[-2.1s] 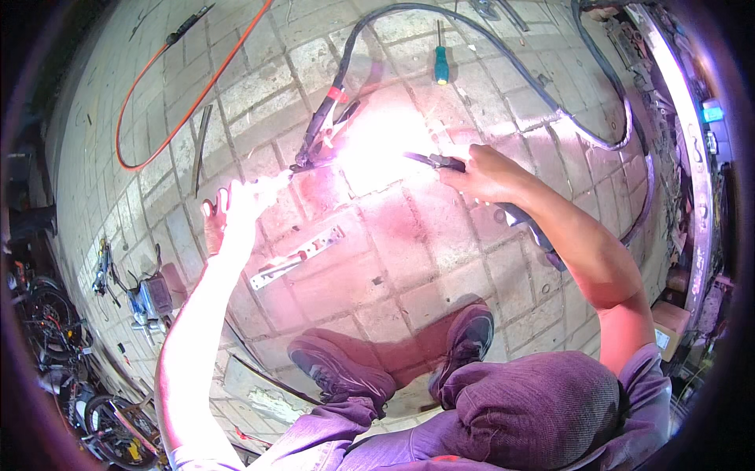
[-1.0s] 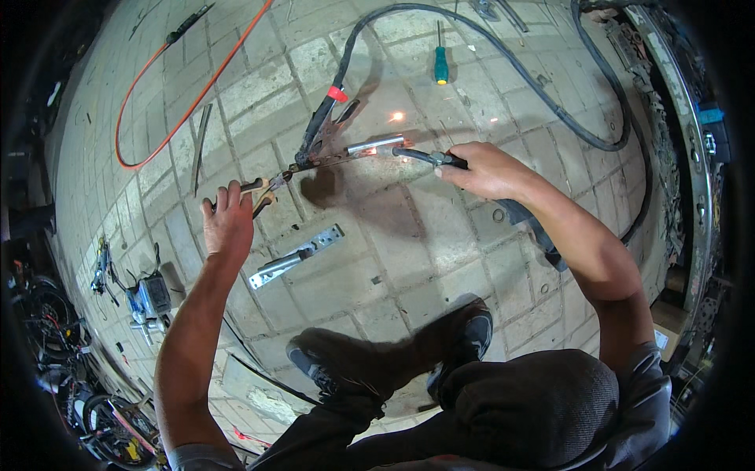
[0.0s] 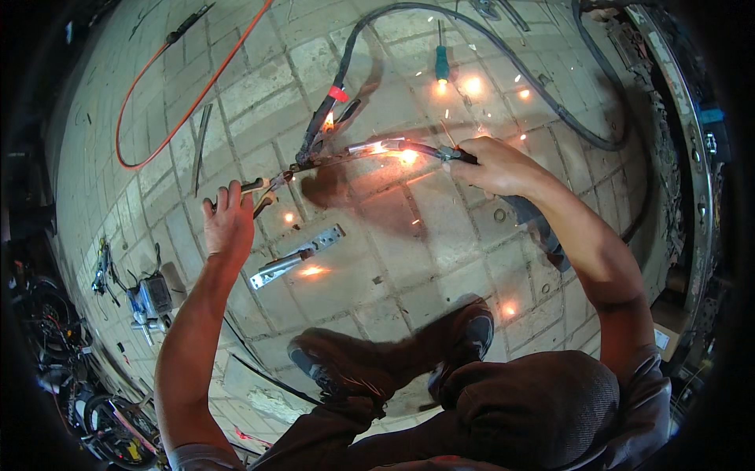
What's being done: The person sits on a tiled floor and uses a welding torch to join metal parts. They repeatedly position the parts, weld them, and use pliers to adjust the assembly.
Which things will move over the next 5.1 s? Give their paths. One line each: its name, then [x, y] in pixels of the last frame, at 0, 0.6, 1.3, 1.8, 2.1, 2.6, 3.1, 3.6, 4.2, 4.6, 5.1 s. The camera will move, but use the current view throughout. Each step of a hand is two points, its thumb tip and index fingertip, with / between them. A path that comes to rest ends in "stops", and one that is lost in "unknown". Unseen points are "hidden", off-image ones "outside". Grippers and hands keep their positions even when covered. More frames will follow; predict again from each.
black welding torch: [451, 153] [446, 157] [451, 158] [443, 154] [442, 164] [429, 169] [424, 164] [421, 165] [431, 166] stops
yellow and black pliers: [264, 190] [266, 189] [265, 189] [265, 173] [266, 178] [267, 177] [267, 186] stops
left hand: [243, 211]/[244, 198] [243, 208]/[251, 185] [242, 212]/[243, 197] [240, 195]/[242, 180] [236, 199]/[243, 181] [234, 201]/[243, 181] [245, 207]/[244, 198] stops
right hand: [450, 169]/[465, 169] [450, 172]/[453, 165] [446, 176]/[458, 177] [438, 167]/[445, 158] [445, 174]/[441, 161] [432, 171]/[440, 174] [423, 175]/[426, 164] [423, 180]/[436, 178] [434, 180]/[454, 189] [434, 182]/[443, 181] [431, 180]/[447, 182]

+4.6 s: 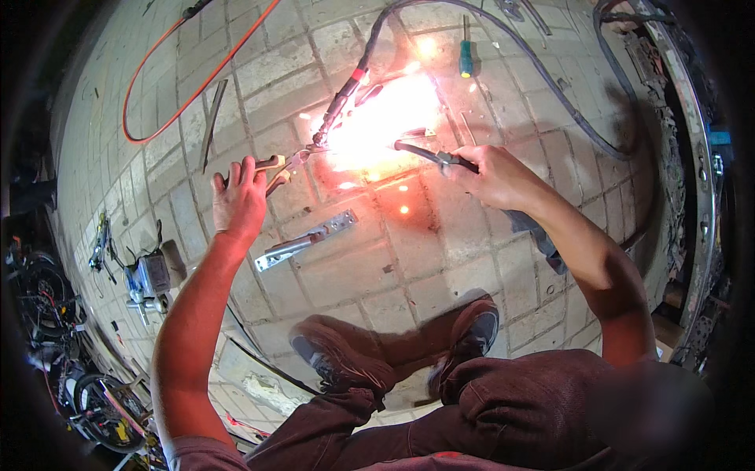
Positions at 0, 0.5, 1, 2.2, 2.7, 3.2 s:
black welding torch: [449, 159] [448, 157] [444, 154] [436, 151] [441, 152] [455, 156]
left hand: [254, 187]/[254, 175] [255, 189]/[255, 176] [255, 185]/[257, 167] [255, 179]/[255, 156] [255, 185]/[258, 167] [250, 189]/[252, 177]
right hand: [453, 173]/[461, 173] [451, 170]/[465, 173] [448, 169]/[451, 164] [444, 165]/[449, 162] [444, 166]/[453, 169] [453, 168]/[468, 177]

